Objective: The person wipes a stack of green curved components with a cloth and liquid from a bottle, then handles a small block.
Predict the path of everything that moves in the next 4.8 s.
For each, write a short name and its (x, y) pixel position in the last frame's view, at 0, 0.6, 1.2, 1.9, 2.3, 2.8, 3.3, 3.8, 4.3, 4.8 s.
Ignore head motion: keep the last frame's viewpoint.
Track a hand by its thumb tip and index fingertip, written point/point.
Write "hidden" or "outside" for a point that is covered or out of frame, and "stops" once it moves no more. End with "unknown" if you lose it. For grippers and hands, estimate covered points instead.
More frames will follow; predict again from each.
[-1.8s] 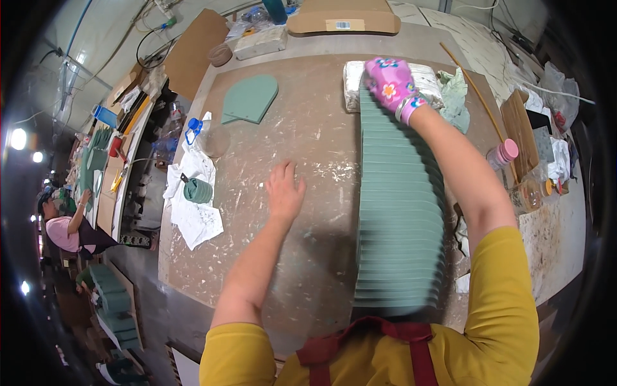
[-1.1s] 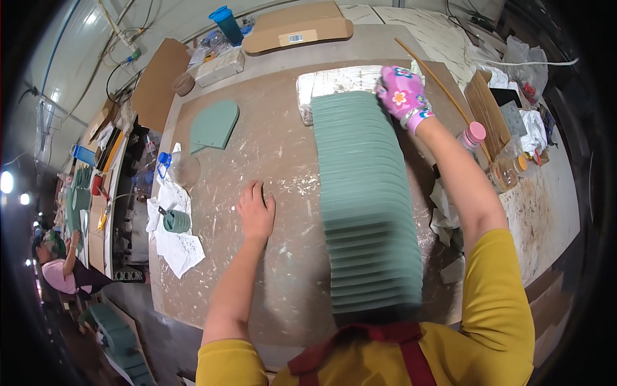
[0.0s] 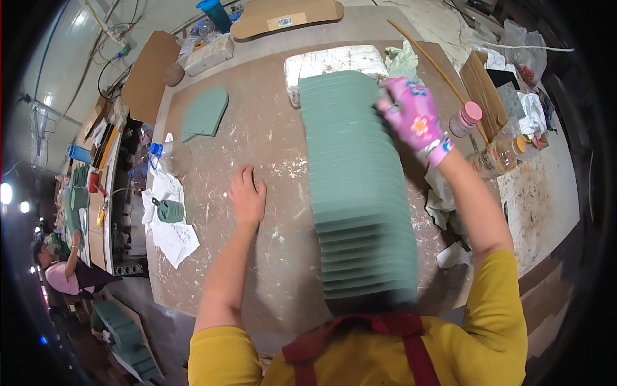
small grey sanding block: (382, 100) (399, 113) (379, 112) (356, 112) (302, 116) (364, 139) (324, 142) (342, 143) (325, 144) (400, 111)
right hand: (382, 105)/(387, 97) (392, 117)/(398, 113) (371, 79)/(375, 75) (349, 127)/(348, 112) (316, 113)/(316, 108) (363, 139)/(366, 132) (338, 144)/(333, 133) (352, 146)/(339, 133) (339, 146)/(327, 133) (397, 117)/(402, 100)

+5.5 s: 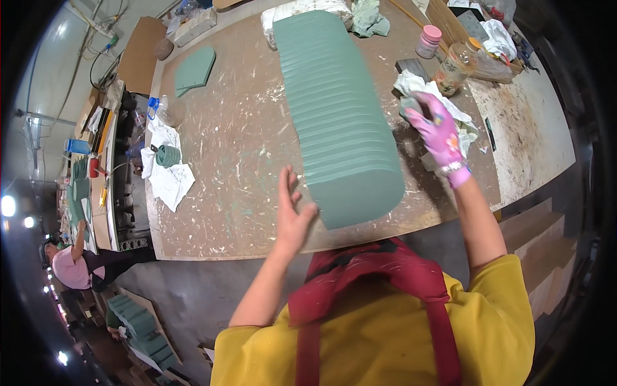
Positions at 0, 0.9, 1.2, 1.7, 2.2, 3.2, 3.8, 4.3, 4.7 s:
small grey sanding block: (409, 106) (347, 69) (330, 75) (322, 73) (354, 85) (315, 140) (342, 94) (306, 70) (295, 43)
left hand: (315, 199)/(283, 166) (334, 195)/(297, 167) (338, 196)/(300, 167) (338, 196)/(303, 166) (344, 195)/(310, 164) unknown
right hand: (409, 114)/(413, 95) (346, 68)/(350, 65) (358, 63)/(354, 52) (321, 81)/(322, 66) (363, 97)/(351, 77) (324, 157)/(310, 133) (347, 97)/(342, 78) (311, 82)/(298, 71) (286, 48)/(290, 37)

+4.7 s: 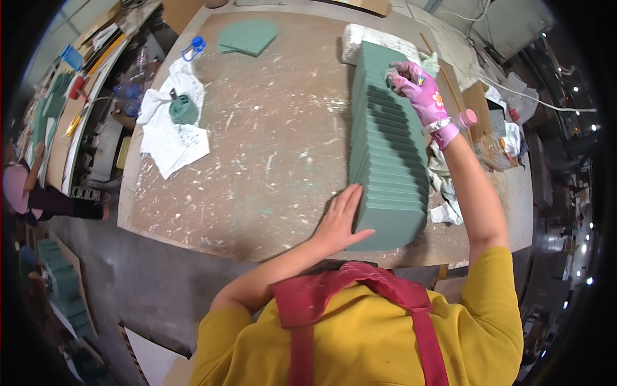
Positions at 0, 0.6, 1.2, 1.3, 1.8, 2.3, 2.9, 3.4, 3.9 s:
small grey sanding block: (392, 78) (293, 103) (203, 141) stops
white wiping cloth: (442, 176) (442, 176) (442, 176) (447, 171) (423, 179) (421, 171) (406, 182) (351, 197) (452, 198)
left hand: (369, 231)/(356, 185) (348, 274)/(366, 266) (359, 233)/(344, 188) (365, 229)/(344, 184) (371, 224)/(351, 184) (370, 221)/(349, 176) (374, 221)/(361, 192) (363, 218)/(358, 196) (375, 214)/(354, 159)
right hand: (387, 79)/(387, 69) (191, 139)/(196, 140) (458, 191)/(472, 177) (452, 194)/(460, 184) (400, 219)/(402, 210) (434, 181)/(429, 170) (449, 176)/(448, 159) (330, 198)/(327, 187) (483, 190)/(481, 178)

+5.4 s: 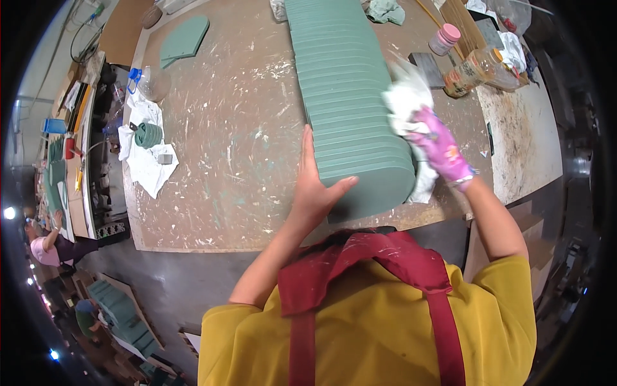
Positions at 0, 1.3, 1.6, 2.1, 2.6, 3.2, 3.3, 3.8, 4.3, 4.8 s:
white wiping cloth: (410, 106) (366, 116) (427, 143) (328, 66) (362, 59) (420, 103) (425, 100) (312, 52) (365, 40) (404, 86)
left hand: (345, 177)/(306, 127) (343, 182)/(337, 141) (340, 180)/(298, 126) (339, 140)/(312, 111) (338, 119)/(300, 94) (337, 118)/(301, 88) (330, 115)/(289, 85) (329, 121)/(309, 97) (336, 107)/(297, 78) (335, 103)/(302, 80)
right hand: (408, 134)/(409, 120) (344, 183)/(331, 170) (436, 139)/(437, 127) (304, 122)/(289, 108) (375, 90)/(370, 73) (424, 103)/(426, 94) (437, 95)/(435, 91) (276, 103)/(270, 92) (340, 72)/(335, 53) (390, 96)/(393, 91)

